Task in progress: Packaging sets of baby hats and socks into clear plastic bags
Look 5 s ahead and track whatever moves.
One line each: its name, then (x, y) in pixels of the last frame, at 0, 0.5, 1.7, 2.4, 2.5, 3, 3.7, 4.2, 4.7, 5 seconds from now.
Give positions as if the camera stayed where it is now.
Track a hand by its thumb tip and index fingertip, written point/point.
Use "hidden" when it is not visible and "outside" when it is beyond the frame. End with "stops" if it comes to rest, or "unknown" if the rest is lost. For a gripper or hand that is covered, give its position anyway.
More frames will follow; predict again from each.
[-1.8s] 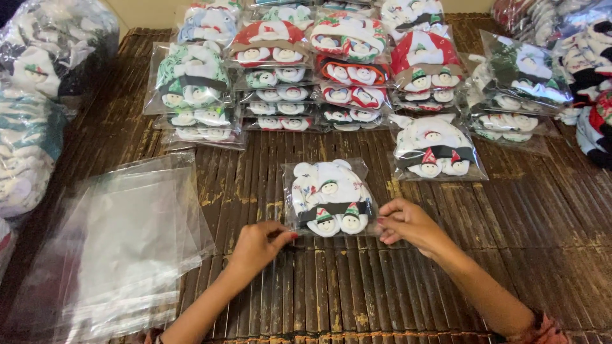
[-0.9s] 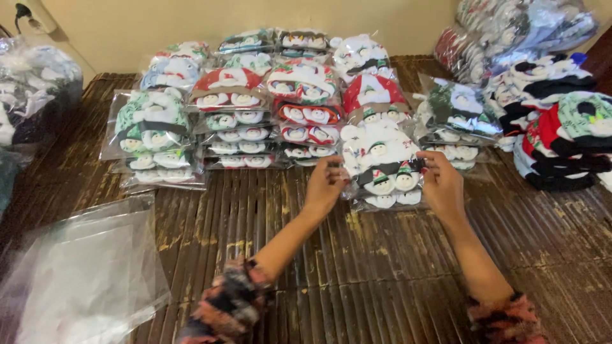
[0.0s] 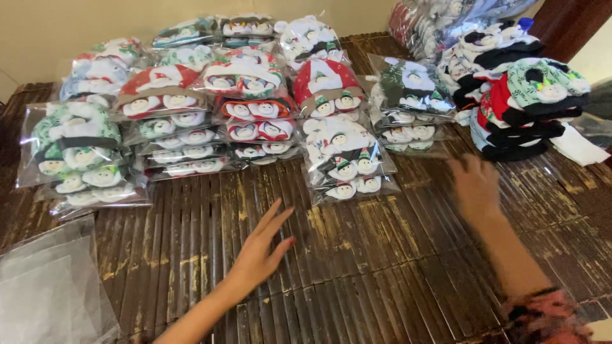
pile of unbagged baby hats: (528, 113) (527, 115) (499, 206) (465, 237) (462, 237) (460, 243) stops
mint green leaf-print baby hat: (547, 84) (547, 84) (520, 184) (482, 220) (477, 222) (476, 229) (492, 136) (245, 290) (244, 269) (228, 275)
mint green baby sock with snowman face: (547, 88) (547, 88) (514, 194) (471, 235) (465, 235) (469, 245) (331, 281) (245, 303) (243, 285) (235, 288)
mint green baby sock with snowman face: (577, 81) (577, 81) (557, 194) (518, 245) (513, 247) hidden hidden (249, 311) (248, 284) (252, 278)
left hand: (291, 242)/(292, 208) (216, 308)/(213, 286) (216, 332)/(222, 300) outside/(221, 319) outside/(224, 318) outside/(224, 315) (232, 335)/(241, 296) (245, 265)/(247, 252) (240, 268)/(227, 236) (227, 256)/(218, 235)
right hand: (466, 188)/(451, 158) (492, 156)/(477, 143) (440, 241)/(438, 233) (405, 269)/(403, 265) (405, 285)/(394, 266) (459, 295)/(454, 210) (496, 144)/(499, 115) (286, 265)/(274, 252) (289, 242)/(300, 231) (298, 251)/(294, 245)

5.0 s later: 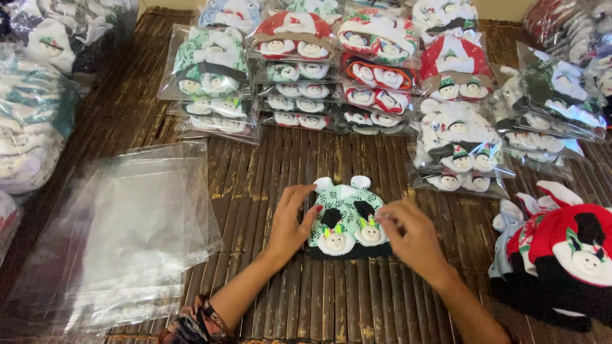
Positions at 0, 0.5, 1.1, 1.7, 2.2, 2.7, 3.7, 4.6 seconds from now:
mint green leaf-print baby hat: (348, 219) (355, 219) (353, 217) (354, 217) (355, 217) (355, 208) (354, 200) (355, 201)
mint green baby sock with snowman face: (335, 234) (337, 233) (335, 231) (390, 198) (391, 203) (396, 205) (342, 232) (347, 234)
mint green baby sock with snowman face: (369, 227) (400, 195) (422, 223) stops
left hand: (319, 206)/(315, 186) (329, 220)/(332, 209) (313, 201)/(319, 190) (349, 255)/(339, 243) (337, 252)/(336, 244) (334, 247)/(335, 230) (331, 219)/(331, 211) (322, 233)/(341, 215)
right hand: (381, 221)/(378, 214) (414, 209)/(416, 186) (352, 260)/(348, 227) (405, 196)/(400, 196) (407, 196)/(399, 198) (406, 199)/(402, 199) (351, 243)/(341, 230) (348, 244)/(351, 227)

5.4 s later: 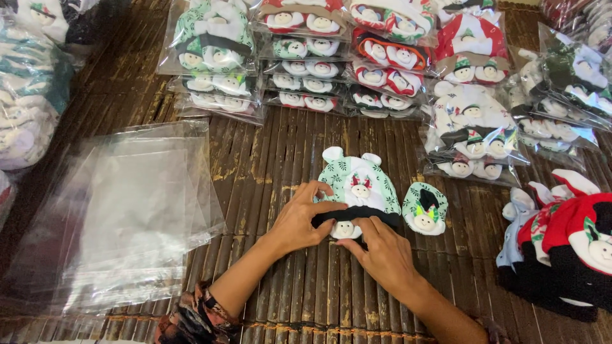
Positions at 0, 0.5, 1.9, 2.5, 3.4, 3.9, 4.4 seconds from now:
mint green baby sock with snowman face: (345, 228) (342, 232) (346, 233) (351, 240) stops
mint green baby sock with snowman face: (426, 209) (426, 209) (426, 209) (433, 208) (390, 220) (385, 225) (381, 229)
left hand: (327, 221)/(342, 210) (329, 215)/(341, 204) (328, 224)/(338, 221) (336, 221)/(338, 223) (352, 204)/(359, 202) (370, 211)/(367, 210) (359, 220)/(374, 209)
right hand: (340, 243)/(357, 226) (343, 247)/(356, 233) (357, 231)/(361, 220) (419, 232)/(415, 211) (391, 239)/(384, 225) (377, 238)/(370, 220) (402, 240)/(401, 228)

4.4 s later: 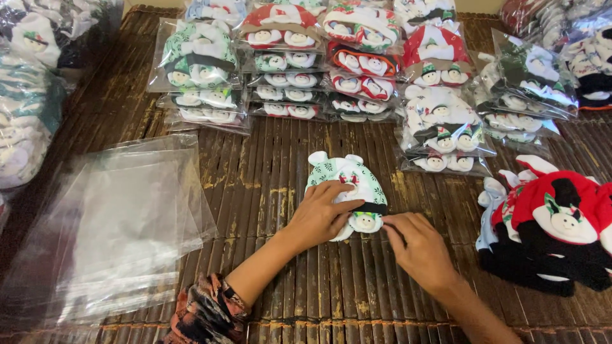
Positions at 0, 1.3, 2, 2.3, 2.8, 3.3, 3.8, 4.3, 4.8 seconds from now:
left hand: (346, 214)/(359, 203) (332, 198)/(339, 197) (326, 225)/(329, 210) (326, 227)/(325, 214) (325, 230)/(326, 218) (320, 222)/(322, 211) (357, 210)/(360, 211) (352, 212)/(360, 208) (354, 216)/(360, 207)
right hand: (388, 232)/(386, 221) (387, 218)/(381, 215) (343, 229)/(358, 230) (346, 232)/(344, 226) (344, 234)/(353, 230) (381, 214)/(377, 206) (375, 221)/(376, 212) (377, 223)/(376, 219) (374, 221)/(373, 214)

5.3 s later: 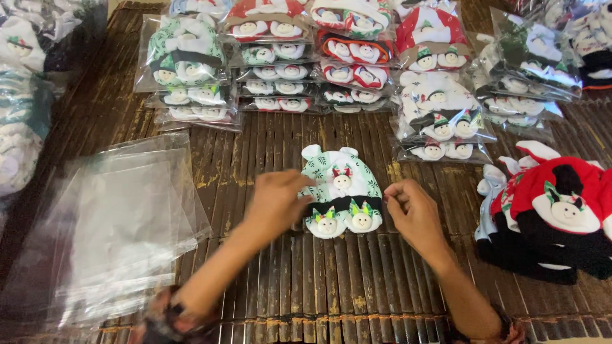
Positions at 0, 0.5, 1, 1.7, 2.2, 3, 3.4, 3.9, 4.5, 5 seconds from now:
mint green leaf-print baby hat: (341, 182) (341, 182) (341, 182) (341, 182) (341, 182) (342, 191) (374, 240) (359, 225) (362, 224) (359, 219)
mint green baby sock with snowman face: (326, 224) (326, 224) (326, 224) (326, 224) (326, 224) (328, 239) (381, 296) (374, 276) stops
mint green baby sock with snowman face: (362, 219) (362, 219) (362, 219) (362, 219) (362, 219) (368, 229) (419, 272) (397, 252) hidden hidden
clear plastic bag: (134, 225) (140, 214) (137, 210) (292, 173) (298, 168) (289, 165) (296, 163) (311, 169) (294, 174) (292, 175)
left hand: (306, 196)/(312, 187) (184, 211)/(180, 206) (193, 182)/(190, 182) (349, 227)/(336, 177) (317, 195)/(318, 195) (313, 180)/(316, 176) (330, 182)/(336, 177) (337, 191)/(340, 193) (339, 194)/(347, 183) (352, 202)/(358, 179)
right hand: (390, 199)/(388, 194) (390, 201)/(385, 196) (386, 205)/(378, 199) (345, 195)/(341, 197) (370, 178)/(364, 182) (361, 192)/(369, 179) (394, 232)/(386, 200) (380, 214)/(371, 190) (340, 235)/(341, 219) (348, 235)/(342, 228)

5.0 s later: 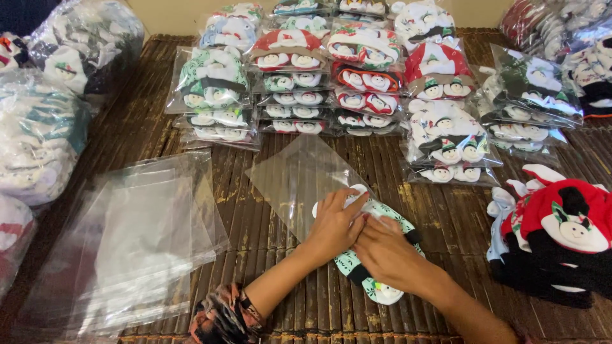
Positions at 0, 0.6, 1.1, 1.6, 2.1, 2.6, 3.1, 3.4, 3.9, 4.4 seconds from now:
mint green leaf-print baby hat: (368, 234) (354, 230) (344, 211) (338, 203) (340, 202) (338, 198) (336, 197) (336, 200) (340, 197) (339, 196)
mint green baby sock with snowman face: (384, 290) (372, 287) (351, 263) (349, 252) (350, 249) (347, 243) (345, 243) (345, 243) (344, 242) (335, 243)
mint green baby sock with snowman face: hidden (392, 260) (370, 239) (366, 230) (363, 228) (365, 226) (366, 222) (367, 226) (370, 222) (370, 220)
clear plastic bag: (308, 188) (314, 191) (325, 187) (322, 180) stops
left hand: (362, 217)/(368, 195) (367, 226)/(374, 205) (364, 235)/(373, 205) (345, 270)/(347, 212) (344, 262)/(351, 239) (341, 258)/(339, 230) (365, 259)/(364, 225) (368, 248)/(357, 216) (337, 247)/(342, 221) (319, 234)/(320, 230)
right hand: (357, 250)/(351, 243) (390, 230)/(388, 227) (407, 232)/(406, 201) (379, 243)/(370, 213) (374, 235)/(367, 220) (381, 234)/(365, 214) (379, 223)/(374, 207) (372, 212)/(376, 210) (389, 214)/(390, 213) (345, 252)/(343, 241)

